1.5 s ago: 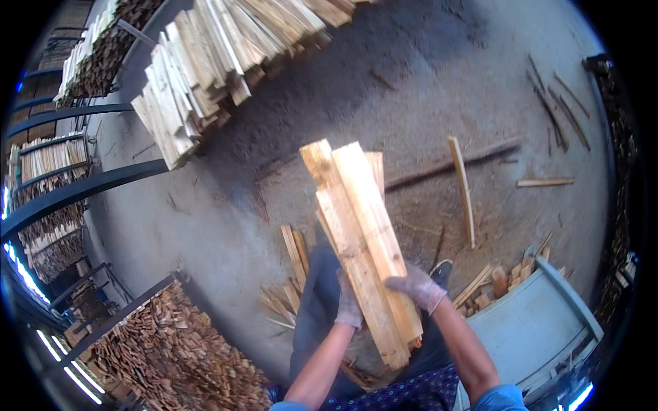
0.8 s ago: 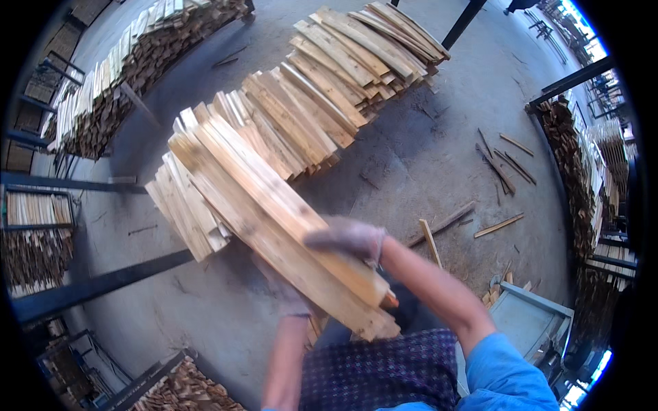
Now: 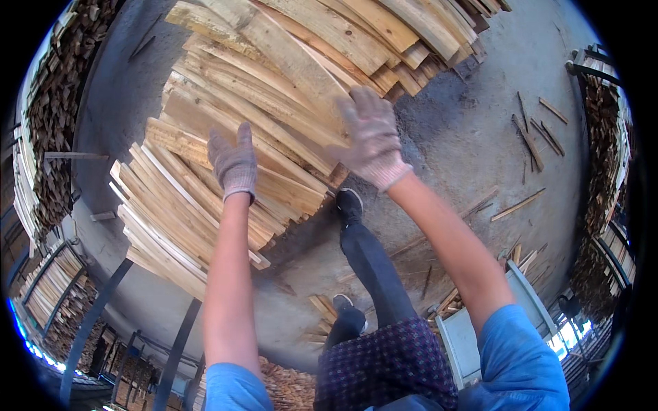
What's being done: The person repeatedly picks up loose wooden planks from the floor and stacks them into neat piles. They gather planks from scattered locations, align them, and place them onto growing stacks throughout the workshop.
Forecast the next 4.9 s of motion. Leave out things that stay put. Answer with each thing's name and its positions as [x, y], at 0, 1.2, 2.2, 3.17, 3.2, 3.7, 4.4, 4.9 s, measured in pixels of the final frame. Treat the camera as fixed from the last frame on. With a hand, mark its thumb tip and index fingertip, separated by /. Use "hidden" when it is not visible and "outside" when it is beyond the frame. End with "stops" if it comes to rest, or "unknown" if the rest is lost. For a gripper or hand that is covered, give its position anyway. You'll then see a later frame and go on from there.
long thin wooden strip: hidden [452, 250] [437, 260] [524, 200] stops
left hand: [245, 124]/[209, 133] [264, 139]/[225, 112] [306, 256]/[301, 221] [282, 333]/[272, 312] [276, 332]/[269, 314] [240, 242]/[238, 242] [526, 176]/[520, 174] [590, 158]/[586, 155]
right hand: [330, 148]/[341, 90] [442, 228]/[442, 227] [422, 256]/[422, 252] [410, 323]/[419, 307] [409, 331]/[417, 318] [396, 322]/[390, 318] [507, 297]/[497, 288] [534, 300]/[522, 296]

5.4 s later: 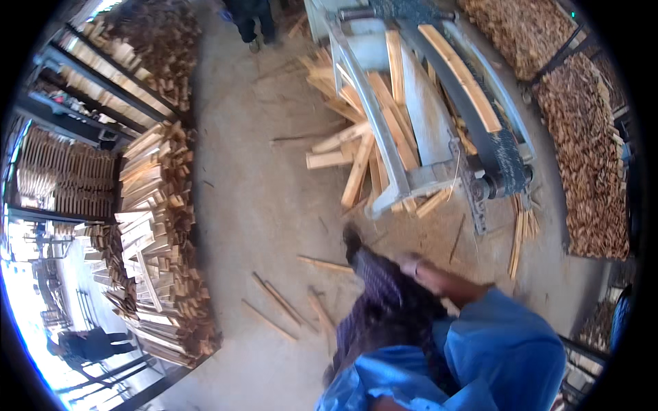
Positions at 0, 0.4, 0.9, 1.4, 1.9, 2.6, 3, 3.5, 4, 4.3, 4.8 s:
pale plank with dark knot: [341, 138] [341, 138] [341, 138] [341, 138] [348, 142] [305, 166] [295, 155] stops
orange-tan wooden plank: hidden hidden hidden [392, 135] [398, 141] [320, 156] [314, 148] stops
wide light wooden plank: [357, 171] [357, 171] [357, 171] [357, 171] [357, 171] [357, 171] [357, 171] [361, 166] [307, 152] [299, 140] [299, 140]
long brownish plank: hidden hidden hidden hidden hidden hidden [358, 155] [347, 151] [323, 115] stops
left hand: [333, 363]/[334, 365] [292, 317]/[293, 319] [240, 237]/[243, 235] [297, 182]/[292, 169] [340, 150]/[336, 142] [304, 159]/[304, 162] [319, 169]/[315, 158] [341, 155]/[340, 157] [289, 190]/[287, 189] [302, 189]/[298, 182] [358, 126]/[353, 124]
right hand: [395, 270]/[396, 264] [358, 223]/[359, 221] [357, 198]/[370, 197] [379, 149]/[400, 141] [386, 137]/[404, 128] [313, 135]/[326, 140] [357, 169]/[366, 175] [353, 168]/[359, 177] [306, 156]/[313, 159] [352, 141]/[367, 138] [378, 93]/[389, 89]

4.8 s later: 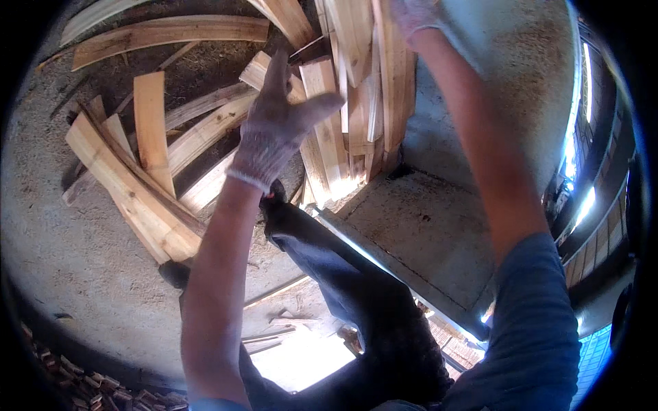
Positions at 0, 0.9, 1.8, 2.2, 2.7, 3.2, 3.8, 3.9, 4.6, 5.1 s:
orange-tan wooden plank: [152, 132] [152, 132] [152, 132] [152, 132] [172, 124] [149, 166] [91, 325] [80, 354] hidden hidden
wide light wooden plank: [130, 188] [130, 188] [130, 188] [146, 192] [160, 196] [163, 230] [129, 369] [112, 391] hidden hidden
bundle of narrow wooden slats: [372, 67] [360, 54] [117, 243] [122, 211] [129, 216] [165, 259] [163, 380] [147, 398] outside outside
left hand: [347, 103]/[281, 59] [398, 47]/[334, 24] [164, 266]/[153, 255] [118, 201]/[116, 191] [117, 210]/[126, 198] [154, 275]/[150, 252] outside/[183, 400] outside unknown
right hand: outside outside [120, 307]/[109, 238] [74, 187]/[109, 191] [162, 178]/[173, 167] [163, 268]/[169, 241] outside/[171, 371] outside/[147, 392] unknown

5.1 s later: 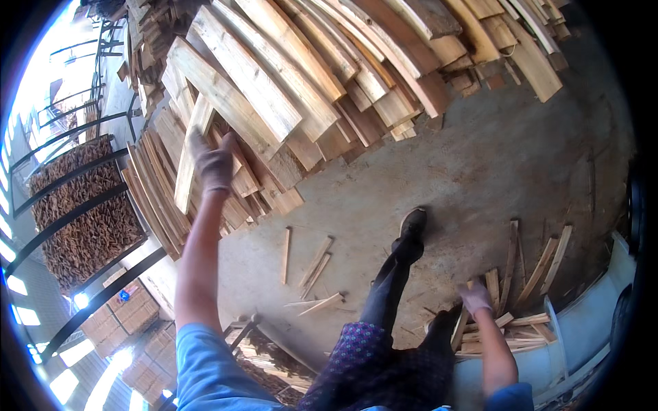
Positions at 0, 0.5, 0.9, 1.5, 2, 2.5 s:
cream-colored flat plank: [192, 154] [203, 172] [246, 178] hidden hidden hidden
left hand: [232, 134]/[199, 123] [218, 162]/[199, 164] [236, 144]/[235, 148] [375, 270]/[386, 247] [419, 317]/[427, 304] [426, 344]/[427, 333]
right hand: [461, 285]/[475, 276] [450, 279]/[455, 270] [445, 277]/[447, 270] [444, 309]/[444, 311] [469, 336]/[470, 339] [526, 330]/[530, 344]

